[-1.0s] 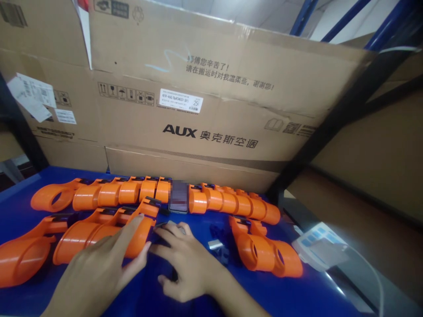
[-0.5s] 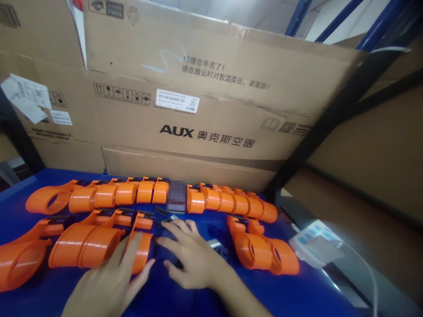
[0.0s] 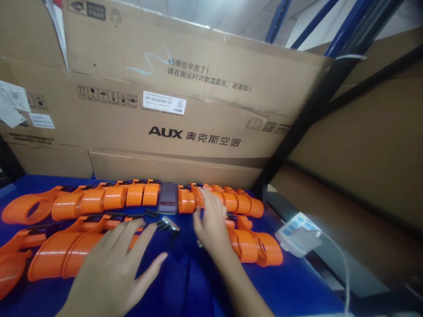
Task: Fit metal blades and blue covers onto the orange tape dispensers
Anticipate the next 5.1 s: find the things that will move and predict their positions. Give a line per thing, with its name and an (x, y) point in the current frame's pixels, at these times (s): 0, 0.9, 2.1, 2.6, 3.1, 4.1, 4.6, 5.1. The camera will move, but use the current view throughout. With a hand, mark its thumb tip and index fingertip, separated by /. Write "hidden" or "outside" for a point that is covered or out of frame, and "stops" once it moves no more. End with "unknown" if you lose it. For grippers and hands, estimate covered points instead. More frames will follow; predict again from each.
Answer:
orange tape dispenser: (216, 195) (217, 195) (165, 230) (160, 253) (171, 261) (165, 253) stops
left hand: (156, 248)/(155, 225) (167, 218)/(168, 209) (160, 204)/(170, 203) (163, 219)/(182, 236) (173, 232)/(181, 243) (164, 224)/(176, 234) stops
right hand: (201, 207)/(198, 189) (216, 207)/(213, 189) (166, 266)/(171, 220) unknown

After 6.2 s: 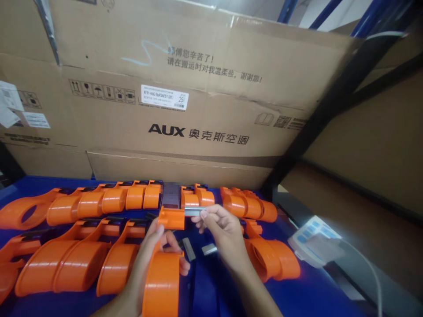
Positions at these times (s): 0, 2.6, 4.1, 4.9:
orange tape dispenser: (163, 270) (163, 273) (172, 277) (168, 280)
serrated metal blade: (193, 211) (165, 209) (171, 219) (172, 217)
black roller: hidden (180, 237) (172, 226) (172, 225)
left hand: (165, 220)/(174, 247) (162, 221)/(166, 243) (179, 233)/(174, 228) (176, 232)/(172, 229)
right hand: (200, 209)/(200, 214) (189, 239)/(186, 236) (186, 230)/(180, 213) (185, 255)/(183, 247)

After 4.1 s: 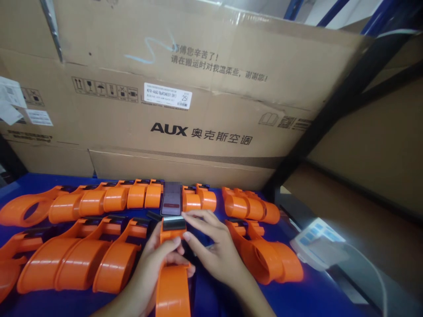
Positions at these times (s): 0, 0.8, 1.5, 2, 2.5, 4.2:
orange tape dispenser: (173, 277) (170, 280) (171, 279) (172, 279) (172, 279) (168, 288)
small blue side cap: hidden hidden (195, 229) (187, 233) (185, 232) (160, 230)
left hand: (181, 233)/(176, 228) (178, 232)/(174, 229) (176, 227)/(173, 226) (177, 227)/(175, 224) (178, 228)/(174, 224) (160, 230)/(182, 235)
right hand: (189, 230)/(182, 213) (186, 255)/(184, 247) (196, 226)/(199, 233) (191, 234)/(190, 241) (187, 233)/(185, 239) (183, 308)/(172, 244)

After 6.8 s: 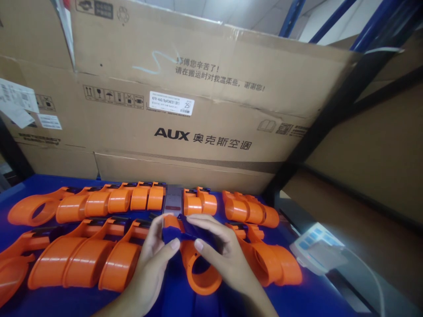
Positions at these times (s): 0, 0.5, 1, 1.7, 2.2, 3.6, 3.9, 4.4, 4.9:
orange tape dispenser: (193, 259) (189, 253) (187, 250) (177, 230) (176, 230) (182, 233) (198, 209) (233, 197) (227, 204)
serrated metal blade: hidden hidden hidden hidden hidden (146, 208) (171, 179) hidden hidden
black roller: hidden hidden hidden hidden hidden (152, 211) (177, 181) hidden hidden
small blue side cap: (171, 236) (170, 240) (168, 245) hidden hidden hidden hidden hidden hidden
translucent blue cover: (196, 232) (197, 234) (199, 238) (192, 243) (191, 242) (170, 221) (183, 198) hidden hidden
left hand: (178, 235)/(171, 215) (176, 236)/(167, 211) (169, 240)/(166, 208) (175, 234)/(164, 211) (174, 233)/(164, 214) (158, 219)/(162, 219) (161, 219)/(169, 212) (178, 233)/(182, 230) (180, 232)/(181, 242)
right hand: (195, 238)/(189, 217) (192, 240)/(188, 216) (190, 249)/(192, 216) (186, 254)/(189, 222) (185, 255)/(189, 222) (200, 274)/(196, 228) (213, 221)/(213, 209) (230, 196)/(244, 193) (223, 197)/(233, 196)

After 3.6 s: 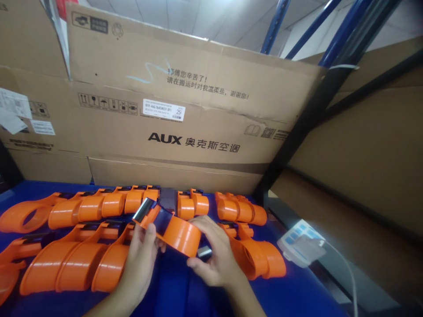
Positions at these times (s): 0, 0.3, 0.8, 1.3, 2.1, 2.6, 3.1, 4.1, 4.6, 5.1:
orange tape dispenser: (174, 232) (189, 209) (223, 197) (218, 204) stops
orange tape dispenser: (226, 208) (226, 208) (226, 208) (226, 208) (226, 208) (230, 207) (234, 200) (160, 247) (182, 275) (180, 273)
serrated metal blade: (140, 210) (163, 182) hidden hidden hidden hidden hidden hidden hidden hidden
black roller: (145, 212) (169, 183) hidden hidden hidden hidden hidden hidden hidden hidden
translucent blue cover: (163, 221) (175, 199) hidden hidden hidden hidden hidden hidden hidden hidden
left hand: (152, 220)/(156, 220) (154, 220)/(162, 213) (170, 232)/(175, 230) (173, 231)/(174, 242) (195, 268)/(194, 274) (190, 256)/(186, 264) (188, 253)/(185, 263) (155, 221)/(166, 225) (179, 253)/(186, 232) (177, 248)/(182, 229)
right hand: (190, 268)/(187, 226) (203, 219)/(203, 209) (220, 196)/(233, 193) (214, 198)/(224, 196) (221, 200)/(222, 195) (233, 217)/(225, 194) (235, 211)/(228, 190) (189, 226)/(186, 225) (189, 239)/(186, 239) (185, 237)/(179, 239)

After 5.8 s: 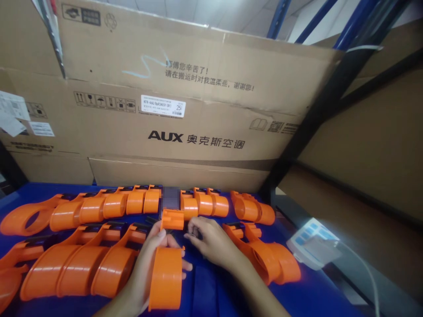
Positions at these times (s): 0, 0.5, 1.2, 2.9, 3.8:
orange tape dispenser: (167, 266) (167, 268) (160, 274) hidden (174, 280)
serrated metal blade: (196, 234) (196, 228) (196, 217) hidden (177, 219)
left hand: (168, 230)/(171, 243) (168, 229)/(172, 244) (167, 224)/(171, 254) unknown
right hand: (188, 235)/(192, 236) (186, 234)/(187, 236) (193, 217)/(192, 222) (171, 254)/(170, 251) (197, 223)/(193, 212)

